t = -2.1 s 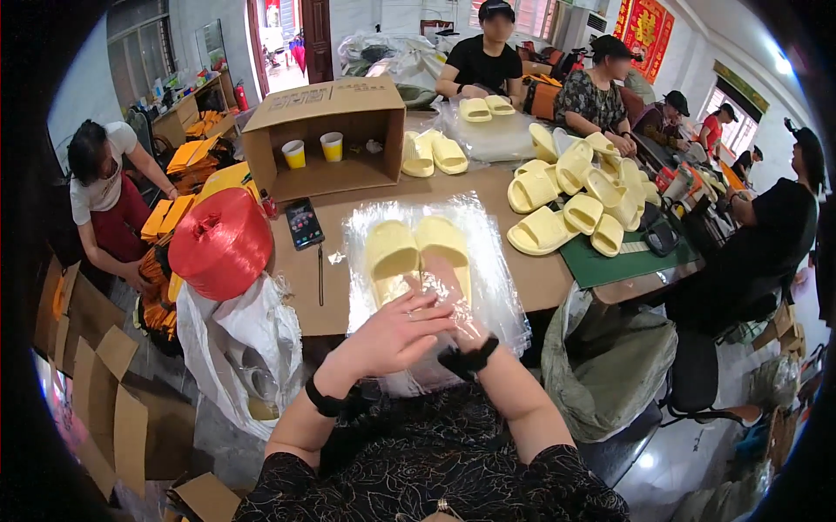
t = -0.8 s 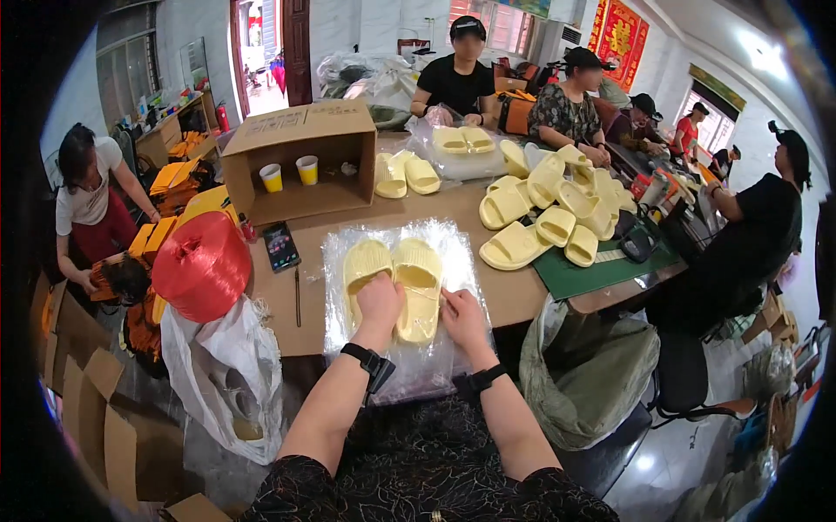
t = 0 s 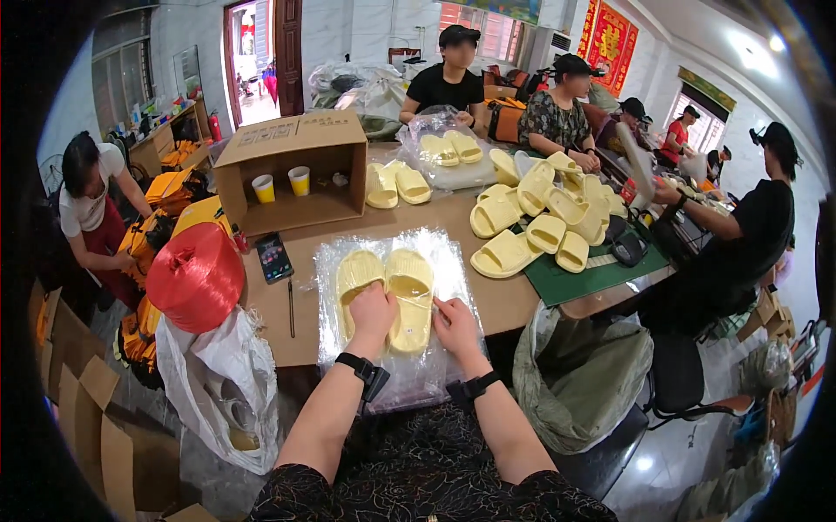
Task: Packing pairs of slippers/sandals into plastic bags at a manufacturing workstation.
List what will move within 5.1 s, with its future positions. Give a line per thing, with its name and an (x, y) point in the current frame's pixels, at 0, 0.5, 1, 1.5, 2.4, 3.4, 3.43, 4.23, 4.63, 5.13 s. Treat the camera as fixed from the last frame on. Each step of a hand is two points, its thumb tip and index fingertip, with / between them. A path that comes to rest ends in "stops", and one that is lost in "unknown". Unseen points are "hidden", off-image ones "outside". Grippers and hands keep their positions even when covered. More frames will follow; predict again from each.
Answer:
pair of yellow slippers: (385, 299) (386, 297) (384, 298) (383, 298) (385, 296) (178, 404) (184, 410) (229, 402) stops
clear plastic bag: (388, 313) (388, 312) (386, 310) (386, 311) (388, 310) (189, 420) (194, 426) (231, 404) stops
left hand: (390, 293)/(379, 294) (390, 291)/(381, 293) (388, 294)/(380, 295) (387, 293)/(378, 296) (389, 292)/(380, 295) (193, 404)/(200, 392) (193, 409)/(199, 398) (244, 395)/(245, 400) (270, 400)/(275, 393) (223, 379)/(232, 370)

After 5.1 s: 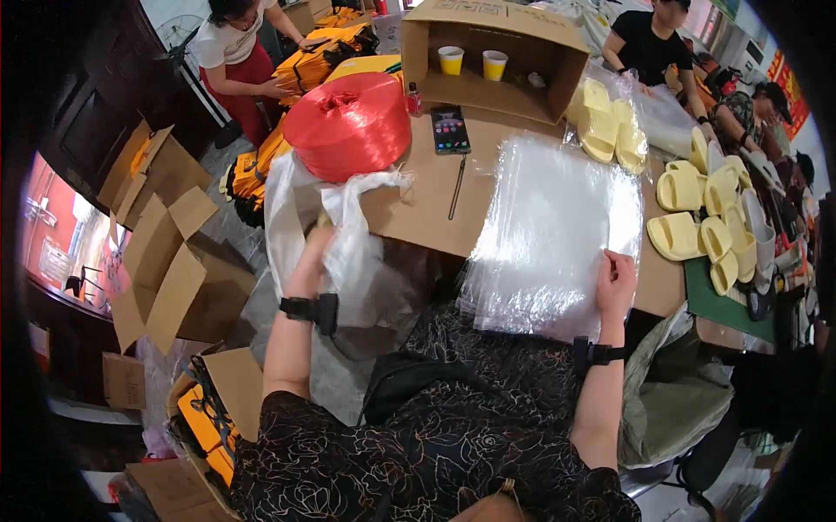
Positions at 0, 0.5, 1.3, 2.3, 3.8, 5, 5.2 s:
white woven sack: (333, 241) (349, 249) (353, 252) (352, 243) stops
pair of yellow slippers: (679, 214) (679, 214) (679, 214) (679, 214) (573, 221) (579, 253) (577, 252)
left hand: (345, 237)/(357, 231) (371, 287)/(371, 280) (342, 274)/(344, 262) (550, 245)/(558, 220) (543, 262)/(552, 235) stops
right hand: (608, 262)/(607, 255) (607, 261)/(607, 253) (608, 259)/(606, 253) (599, 258)/(599, 253) (570, 224)/(574, 219) (584, 241)/(597, 247) (581, 244)/(593, 254)

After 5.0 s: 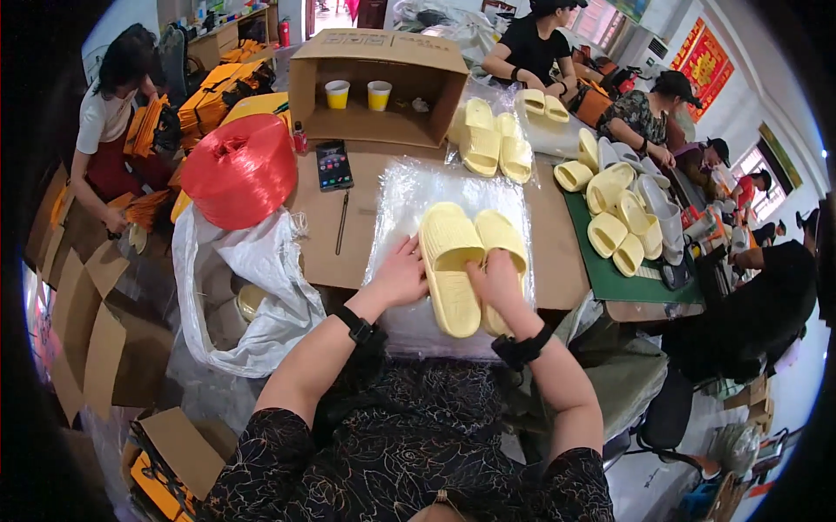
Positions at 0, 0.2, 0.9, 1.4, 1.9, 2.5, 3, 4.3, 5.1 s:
pair of yellow slippers: (473, 268) (472, 267) (557, 314) (555, 320) (553, 319) (472, 328) (487, 328) (444, 241) (436, 228)
left hand: (437, 279)/(438, 252) (435, 280)/(437, 254) (450, 282)/(452, 243) (450, 299)/(458, 267) (447, 277)/(457, 268) (446, 274)/(459, 263) (458, 286)/(474, 265) (446, 232)/(420, 227) (441, 211)/(429, 211)
right hand: (473, 256)/(489, 259) (473, 260)/(487, 267) (568, 315)/(570, 315) (569, 322)/(569, 319) (568, 324)/(568, 318) (494, 344)/(497, 326) (491, 334)/(501, 334) (555, 282)/(548, 285) (477, 279)/(489, 256)

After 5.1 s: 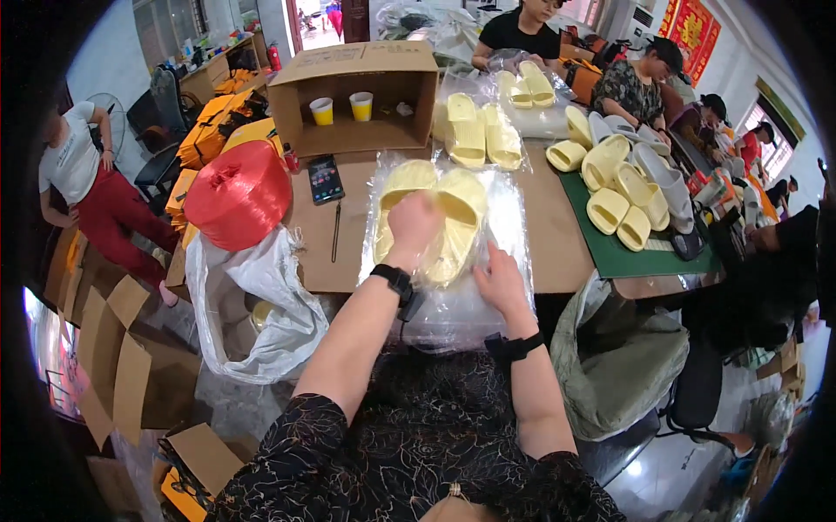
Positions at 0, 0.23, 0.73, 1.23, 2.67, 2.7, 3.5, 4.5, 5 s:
white woven sack: (255, 307) (255, 307) (255, 307) (255, 307) (260, 282) (267, 279) (252, 303) stops
pair of yellow slippers: (431, 222) (366, 176) (216, 319) (251, 325) hidden hidden hidden hidden hidden
clear plastic bag: (434, 238) (358, 202) (222, 340) (253, 331) hidden hidden hidden hidden hidden
pair of yellow slippers: hidden hidden hidden hidden (630, 173) (630, 173) (630, 173) (603, 182) (562, 110)
yellow slipper: (606, 210) (606, 210) (606, 210) (606, 210) (606, 210) (606, 210) (600, 206) (523, 194) (523, 194)
yellow slipper: (634, 227) (634, 227) (634, 227) (634, 227) (634, 227) (634, 227) (627, 233) (568, 232) (568, 232)
left hand: (432, 204)/(421, 206) (326, 192)/(328, 192) (224, 336)/(229, 332) (249, 320)/(251, 320) (284, 296)/(275, 297) (295, 289)/(285, 287) (429, 306)/(439, 273) (437, 306)/(444, 270) (437, 308)/(442, 271)
right hand: (477, 268)/(487, 244) (479, 266)/(491, 245) (484, 264)/(492, 244) (482, 261)/(490, 241) (582, 224)/(585, 218) (591, 225)/(596, 220) (580, 226)/(605, 231) (626, 193)/(643, 191) (635, 86)/(635, 81)

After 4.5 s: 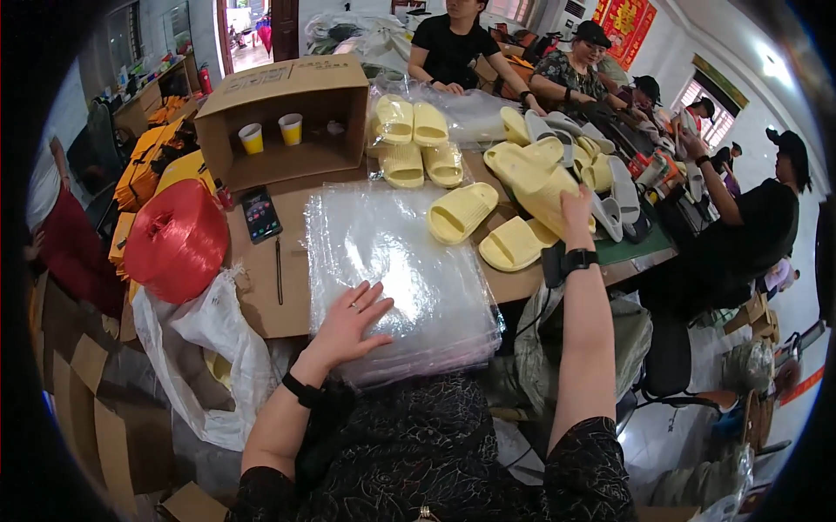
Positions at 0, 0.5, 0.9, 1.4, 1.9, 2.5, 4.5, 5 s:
pair of yellow slippers: (538, 183) (494, 122) (403, 250) (405, 273) (398, 272) (413, 263) (390, 248) (383, 266)
clear plastic bag: (398, 274) (398, 274) (398, 274) (398, 274) (398, 274) (377, 277) (392, 281) (395, 283)
right hand: (563, 189)/(580, 185) (572, 90)/(571, 83) (458, 163)/(450, 146) (427, 225)/(426, 209) (400, 281)/(417, 259) (423, 248)/(434, 253) (392, 260)/(396, 251) (468, 300)/(464, 293)

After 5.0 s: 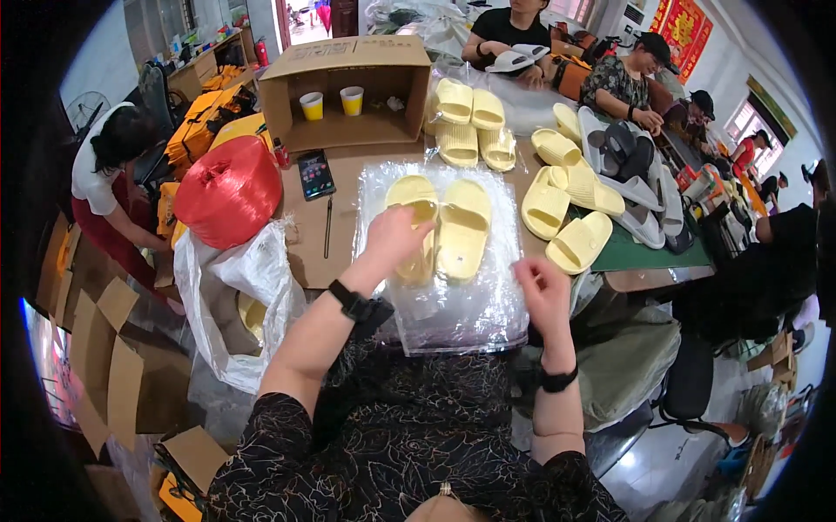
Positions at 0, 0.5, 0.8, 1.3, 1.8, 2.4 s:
pair of yellow slippers: (438, 228) (444, 218) (435, 209) (192, 296) (225, 274) (250, 306)
clear plastic bag: (444, 254) (441, 242) (436, 229) (199, 321) (228, 279) (252, 308)
left hand: (431, 224)/(415, 219) (452, 211)/(440, 212) (438, 196)/(428, 202) (208, 283)/(215, 276) (224, 290)/(223, 294) (291, 310)/(284, 306)
right hand: (513, 276)/(510, 269) (491, 270)/(483, 252) (490, 261)/(492, 240) (488, 264)/(497, 247) stops

